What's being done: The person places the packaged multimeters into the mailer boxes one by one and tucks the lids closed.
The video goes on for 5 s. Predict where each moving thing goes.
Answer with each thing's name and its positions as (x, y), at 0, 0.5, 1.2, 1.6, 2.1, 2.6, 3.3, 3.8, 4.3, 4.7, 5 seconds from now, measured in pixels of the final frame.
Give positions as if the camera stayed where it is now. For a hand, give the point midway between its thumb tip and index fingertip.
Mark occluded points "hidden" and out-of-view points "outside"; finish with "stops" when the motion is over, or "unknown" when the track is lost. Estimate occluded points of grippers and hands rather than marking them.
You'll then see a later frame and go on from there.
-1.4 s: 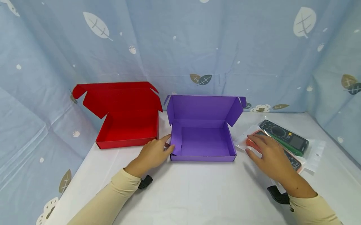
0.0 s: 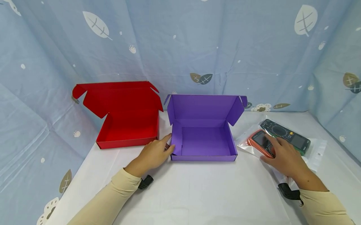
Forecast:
bagged orange multimeter: (271, 151) (271, 150) (272, 150) (272, 148) (271, 146) (268, 145) (264, 150) (260, 153) (258, 154) (256, 154) (252, 154)
right hand: (264, 148) (265, 148) (265, 148) (265, 146) (265, 143) (262, 143) (256, 148) (252, 152) (250, 154) (248, 156) (245, 155)

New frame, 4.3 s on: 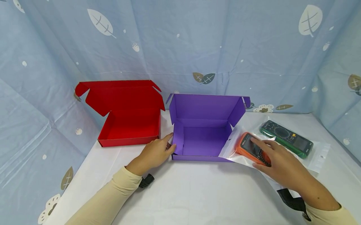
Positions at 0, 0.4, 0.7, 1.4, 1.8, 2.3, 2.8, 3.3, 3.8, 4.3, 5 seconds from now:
bagged orange multimeter: (261, 154) (258, 155) (255, 154) (236, 147) (225, 143) (218, 141) (213, 138) (208, 137) (208, 133) (208, 134) (207, 137)
right hand: (253, 155) (250, 157) (247, 156) (228, 150) (218, 147) (211, 145) (205, 141) (200, 142) (199, 137) (199, 138) (198, 140)

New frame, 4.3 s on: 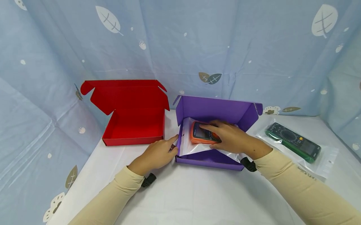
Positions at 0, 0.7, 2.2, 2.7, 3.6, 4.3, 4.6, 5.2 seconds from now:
bagged orange multimeter: (213, 135) (212, 137) (212, 141) stops
right hand: (204, 138) (203, 141) (203, 144) (202, 146) (207, 142) (232, 138) (250, 134) (258, 122)

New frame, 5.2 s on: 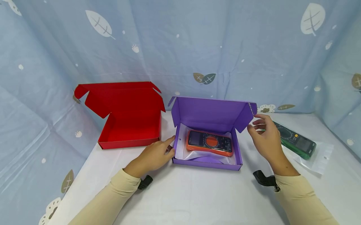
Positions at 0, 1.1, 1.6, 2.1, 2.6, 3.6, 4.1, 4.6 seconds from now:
left hand: (173, 144) (168, 126) (175, 126) (176, 127) (173, 127) (167, 126) stops
right hand: (252, 120) (242, 123) (240, 122) (242, 122) (244, 122) (246, 125) stops

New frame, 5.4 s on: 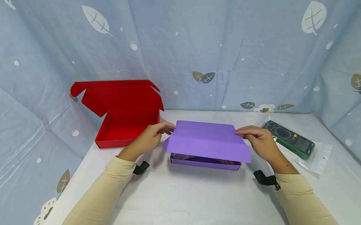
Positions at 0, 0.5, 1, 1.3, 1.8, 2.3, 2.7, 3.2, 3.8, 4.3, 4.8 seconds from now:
left hand: (166, 131) (167, 133) (168, 135) (169, 136) (170, 138) (170, 139) (170, 141) (172, 146) (175, 158) (174, 165) (173, 166)
right hand: (241, 133) (239, 137) (237, 139) (236, 140) (236, 142) stops

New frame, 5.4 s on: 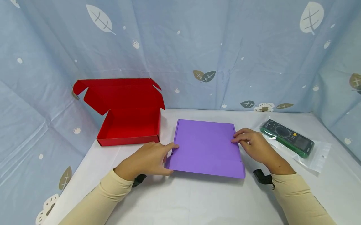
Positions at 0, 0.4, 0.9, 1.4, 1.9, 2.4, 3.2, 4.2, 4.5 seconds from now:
right hand: (236, 142) (236, 143) (236, 156) (239, 162) (235, 172) (237, 174) (237, 172) stops

